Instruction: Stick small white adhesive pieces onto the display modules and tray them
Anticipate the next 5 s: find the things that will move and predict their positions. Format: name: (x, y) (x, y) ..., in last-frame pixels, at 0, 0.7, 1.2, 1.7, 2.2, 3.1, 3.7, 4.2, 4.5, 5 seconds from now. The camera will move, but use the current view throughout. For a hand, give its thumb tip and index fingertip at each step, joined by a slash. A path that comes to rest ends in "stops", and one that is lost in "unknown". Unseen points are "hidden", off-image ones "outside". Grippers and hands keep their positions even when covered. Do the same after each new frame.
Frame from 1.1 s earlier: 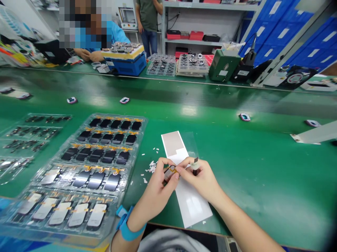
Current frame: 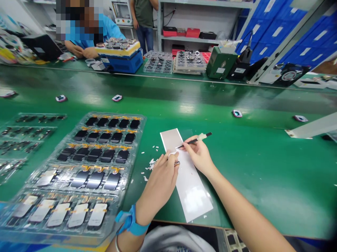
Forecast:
black tweezers with taped grip: (195, 141) (209, 138) (226, 163) (222, 165) (195, 187) (220, 181) (218, 177) (219, 176) (221, 177) (247, 169)
display module with orange flex cable: (174, 163) (174, 164) (177, 171) (176, 170) (181, 172) (184, 178) (184, 175) stops
small white adhesive piece: hidden (183, 143) (181, 164) (181, 165) (212, 156) hidden hidden hidden hidden (201, 154)
left hand: (177, 165)/(181, 164) (177, 161)/(177, 161) (183, 166)/(178, 166) (179, 165)/(176, 166) (183, 165)/(184, 167) (190, 180)/(193, 177) (189, 177)/(190, 173) (190, 175)/(191, 173) (190, 176)/(191, 173) (185, 169)/(184, 169)
right hand: (183, 143)/(185, 143) (198, 138)/(201, 138) (205, 160)/(210, 160) (204, 162)/(209, 161) (200, 180)/(188, 178) (192, 177)/(192, 180) (190, 175)/(191, 177) (189, 175)/(194, 178) (190, 174)/(194, 178) (220, 159)/(229, 156)

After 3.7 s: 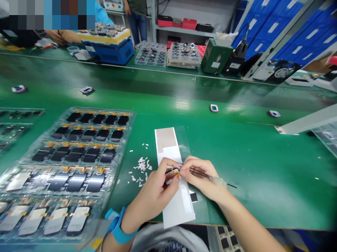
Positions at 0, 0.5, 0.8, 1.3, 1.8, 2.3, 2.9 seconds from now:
black tweezers with taped grip: (207, 176) (208, 175) (210, 175) (236, 169) (216, 170) (212, 171) (213, 170)
small white adhesive piece: hidden hidden hidden (190, 152) (176, 170) (174, 172) (174, 172)
left hand: (178, 176)/(179, 172) (179, 174)/(180, 172) (179, 175)/(180, 171) (174, 168)/(172, 167) (174, 166)/(172, 166) (168, 165)/(174, 166) (169, 165)/(174, 166)
right hand: (178, 174)/(180, 177) (177, 175)/(183, 177) (179, 173)/(183, 177) (209, 158)/(218, 154) (200, 165)/(207, 168) (196, 165)/(203, 168) (197, 164)/(203, 166)

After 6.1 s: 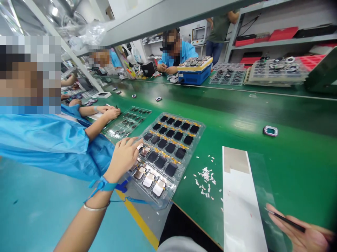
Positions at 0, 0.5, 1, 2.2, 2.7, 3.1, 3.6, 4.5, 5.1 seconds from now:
black tweezers with taped grip: hidden hidden hidden (236, 192) (248, 188) (239, 193) (276, 192) (272, 196) (281, 186)
display module with orange flex cable: (152, 157) (151, 154) (218, 186) (208, 170) (215, 175) (215, 175) (229, 189) stops
left hand: (138, 148)/(144, 142) (159, 153)/(157, 148) (217, 179)/(219, 185) (210, 165)/(208, 166) (217, 171)/(212, 172) (215, 170)/(212, 172) (233, 189)/(229, 188) stops

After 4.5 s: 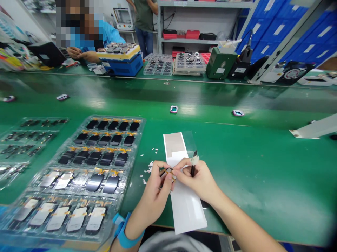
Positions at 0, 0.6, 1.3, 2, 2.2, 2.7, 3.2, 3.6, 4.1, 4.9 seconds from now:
black tweezers with taped grip: (194, 164) (197, 154) (189, 144) (227, 162) (226, 178) (224, 178) (223, 177) (221, 177) (235, 182) (223, 181)
display module with orange flex cable: (166, 175) (168, 174) (175, 169) (171, 169) (177, 171) (179, 172) (179, 173) (177, 174) (171, 187) (67, 188)
small white adhesive piece: hidden hidden (170, 152) (184, 163) (180, 172) (181, 173) (181, 173) (180, 175) hidden hidden
left hand: (170, 172)/(170, 173) (170, 171)/(170, 174) (176, 172)/(181, 166) (176, 166)/(175, 166) (176, 166)/(176, 167) (176, 166)/(180, 167) (175, 165)/(179, 168) (176, 166)/(176, 168) (169, 184)/(170, 187) (82, 179)/(83, 177)
right hand: (172, 172)/(175, 175) (185, 156)/(181, 168) (175, 148)/(181, 147) (206, 158)/(214, 158) (204, 172)/(211, 174) (203, 173)/(211, 175) (203, 172)/(209, 174) (202, 173)/(208, 174) (208, 173)/(220, 175) (202, 175)/(213, 176)

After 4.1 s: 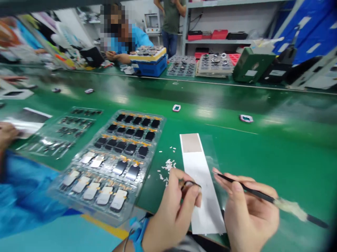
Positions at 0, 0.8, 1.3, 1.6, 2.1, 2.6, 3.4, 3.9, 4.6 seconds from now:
black tweezers with taped grip: (266, 197) (250, 194) (260, 185) (212, 204) (203, 199) (204, 175) (220, 174) (218, 182) (220, 146)
display module with orange flex cable: (191, 188) (99, 169) (106, 167) stops
display module with orange flex cable: (120, 167) (120, 167) (130, 168) (190, 181) (187, 176) (183, 174) (188, 179) (188, 178) (190, 171)
left hand: (189, 183)/(188, 186) (111, 163)/(110, 162) (131, 167)/(134, 170) (188, 175)/(193, 175) (192, 173)/(195, 173) (187, 168)/(188, 172) (191, 176)/(191, 179) (192, 176)/(191, 178) (192, 172)/(193, 172)
right hand: (232, 182)/(246, 186) (224, 182)/(238, 186) (230, 180)/(226, 178) (203, 179)/(199, 176) (200, 175)/(195, 170) (204, 171)/(197, 171) (193, 175)/(197, 182) (193, 176)/(197, 182) (204, 147)/(205, 149)

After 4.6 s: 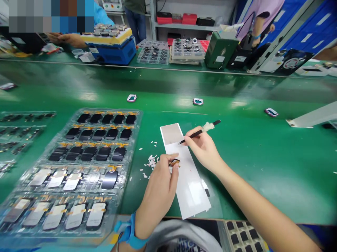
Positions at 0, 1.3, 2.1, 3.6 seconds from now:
black tweezers with taped grip: (199, 132) (218, 124) (237, 163) (228, 162)
display module with orange flex cable: (174, 163) (184, 152) (184, 166) (181, 167)
small white adhesive piece: (178, 140) (190, 131) (189, 161) (184, 165)
left hand: (176, 164)/(177, 163) (184, 153)/(187, 153) (190, 161)/(184, 161) (183, 159)/(179, 162)
right hand: (184, 136)/(186, 138) (204, 125)/(208, 125) (213, 159)/(221, 159) (209, 159)/(215, 159)

